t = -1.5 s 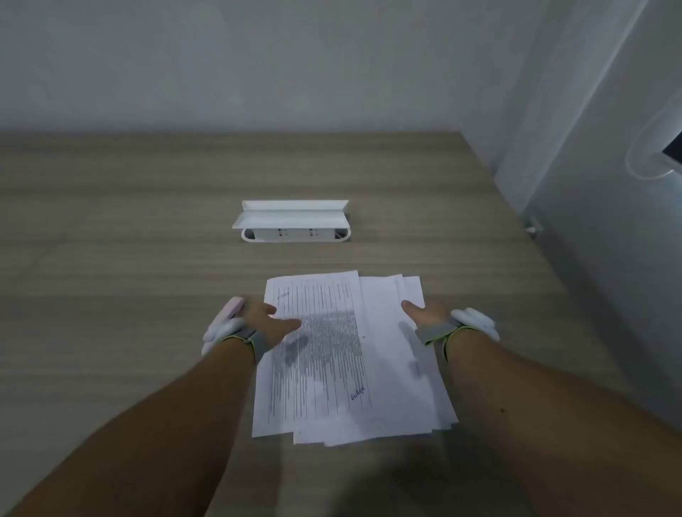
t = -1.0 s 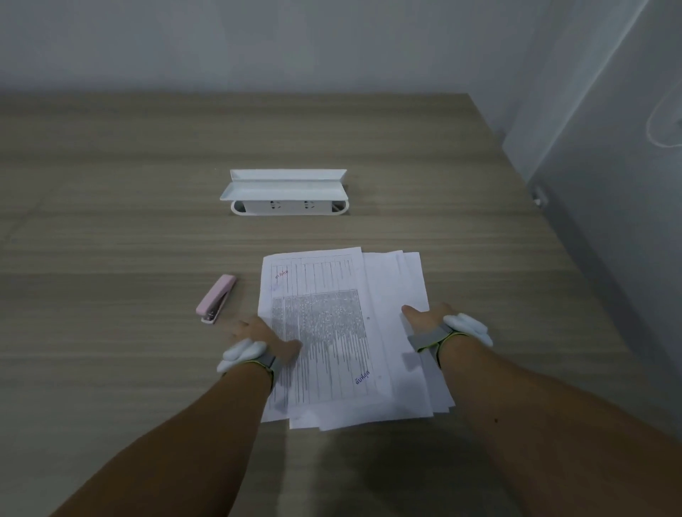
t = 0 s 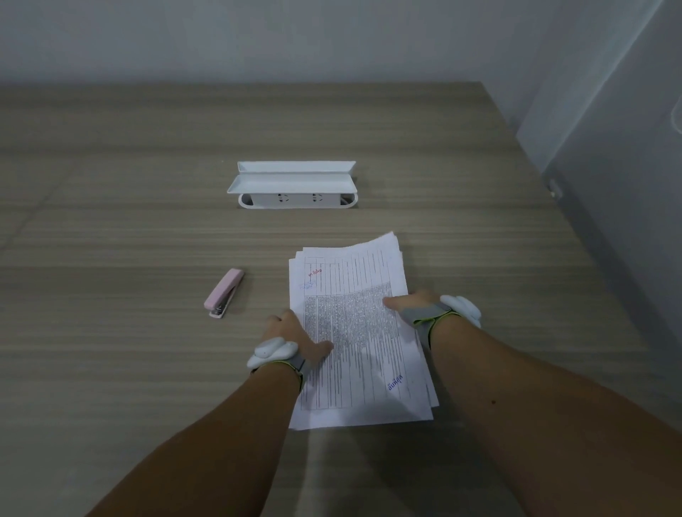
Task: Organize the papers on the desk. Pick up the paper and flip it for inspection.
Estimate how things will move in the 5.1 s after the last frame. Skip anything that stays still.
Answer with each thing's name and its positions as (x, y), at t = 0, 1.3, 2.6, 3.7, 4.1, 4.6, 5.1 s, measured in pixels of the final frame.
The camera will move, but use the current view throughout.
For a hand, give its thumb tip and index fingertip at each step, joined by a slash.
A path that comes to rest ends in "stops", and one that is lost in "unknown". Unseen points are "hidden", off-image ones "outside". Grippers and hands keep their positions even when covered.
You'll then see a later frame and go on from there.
stack of printed white papers: (356, 330) (351, 232) (346, 235) (356, 234) (353, 260) (341, 228) (349, 208)
left hand: (333, 343)/(291, 325) (300, 229)/(293, 226) (297, 234)/(295, 250) (280, 233)/(277, 231) (282, 272)/(272, 269) (275, 248)/(269, 252) (286, 268)/(286, 266)
right hand: (383, 299)/(397, 302) (400, 230)/(400, 211) (402, 219)/(432, 192) (428, 238)/(431, 232) (428, 274)/(424, 261) (423, 244)/(457, 246) (400, 209)/(405, 216)

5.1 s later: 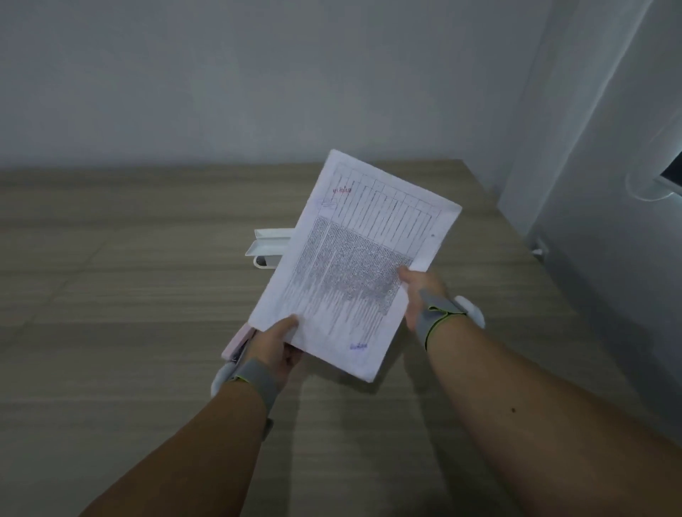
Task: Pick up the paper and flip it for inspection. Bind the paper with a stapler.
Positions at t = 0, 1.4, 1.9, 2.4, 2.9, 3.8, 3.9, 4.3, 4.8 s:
stack of printed white papers: (352, 267) (354, 294) (348, 308) (350, 331) (354, 328) (356, 327) (356, 322) (355, 324) (361, 329)
small pink stapler: (237, 342) (237, 342) (237, 342) (242, 337) (247, 329) (261, 254) (262, 253) (275, 245) (279, 249)
left hand: (298, 318)/(298, 317) (310, 307)/(311, 305) (279, 294)/(293, 313) (251, 348)/(239, 341) (252, 323)/(247, 345) (291, 264)/(281, 256) (293, 262)/(281, 255) (306, 259)/(288, 255) (311, 264)/(293, 255)
right hand: (394, 266)/(399, 272) (393, 298)/(392, 289) (390, 286)/(392, 288) (389, 307)/(390, 308) (390, 305)/(393, 306) (394, 307)/(397, 308) (394, 308)/(397, 307) (371, 244)/(381, 213) (333, 244)/(336, 253)

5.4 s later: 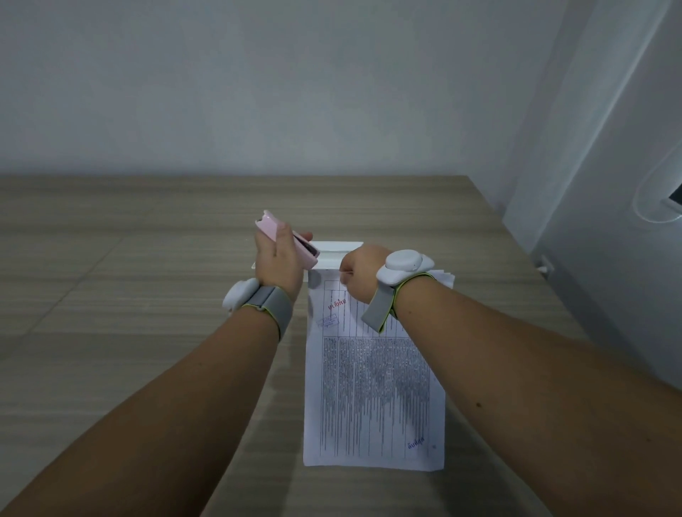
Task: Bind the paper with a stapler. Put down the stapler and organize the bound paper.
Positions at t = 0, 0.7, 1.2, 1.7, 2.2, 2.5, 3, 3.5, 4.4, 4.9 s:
stack of printed white papers: (375, 365) (369, 367) (368, 369) (368, 372) (375, 377) (375, 378) (375, 380) (380, 376) (369, 356) (369, 375)
small pink stapler: (287, 240) (281, 254) (280, 255) (282, 254) (268, 280) (284, 335) (276, 356) stops
left hand: (281, 222)/(283, 223) (276, 235)/(282, 248) (277, 235)/(286, 252) (290, 238)/(290, 253) (277, 281)/(270, 280) (290, 322)/(280, 337) (288, 353)/(269, 353) (326, 371)/(335, 362) (317, 359)/(327, 359) (313, 367)/(314, 376)
right hand: (347, 273)/(345, 279) (339, 274)/(342, 280) (338, 274)/(340, 279) (333, 277)/(333, 282) (345, 281)/(347, 285) (349, 285)/(357, 298) (346, 288)/(354, 295) (352, 283)/(354, 289) (411, 331)/(434, 319) (418, 375)/(429, 376)

